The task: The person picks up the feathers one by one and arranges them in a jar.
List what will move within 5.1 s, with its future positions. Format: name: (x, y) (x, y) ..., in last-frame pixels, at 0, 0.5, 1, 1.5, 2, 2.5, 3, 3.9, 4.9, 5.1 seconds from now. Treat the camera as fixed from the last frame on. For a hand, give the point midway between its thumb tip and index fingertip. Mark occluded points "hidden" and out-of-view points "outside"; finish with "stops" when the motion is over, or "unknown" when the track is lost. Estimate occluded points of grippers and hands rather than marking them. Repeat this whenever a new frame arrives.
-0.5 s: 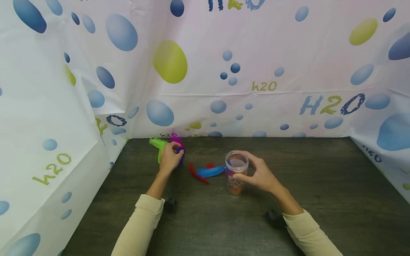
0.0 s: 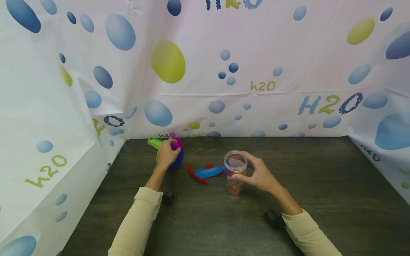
magenta feather: (176, 144) (176, 144) (176, 144) (176, 144) (176, 144) (175, 143) (173, 142) (177, 141) (185, 138) (186, 135)
left hand: (178, 145) (177, 145) (177, 143) (180, 142) (179, 141) (175, 141) (174, 138) (171, 132) (183, 127) (185, 126)

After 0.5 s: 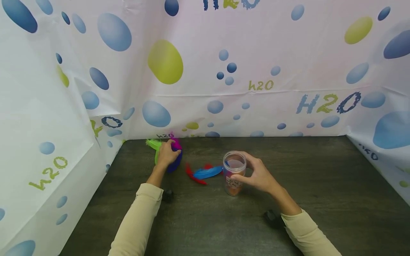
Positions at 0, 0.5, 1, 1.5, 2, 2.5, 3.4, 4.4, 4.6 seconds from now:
magenta feather: (176, 144) (176, 144) (176, 144) (176, 144) (174, 143) (172, 143) (175, 142) (183, 139) (185, 135)
left hand: (176, 146) (176, 144) (178, 143) (177, 142) (173, 142) (172, 139) (170, 132) (181, 128) (184, 127)

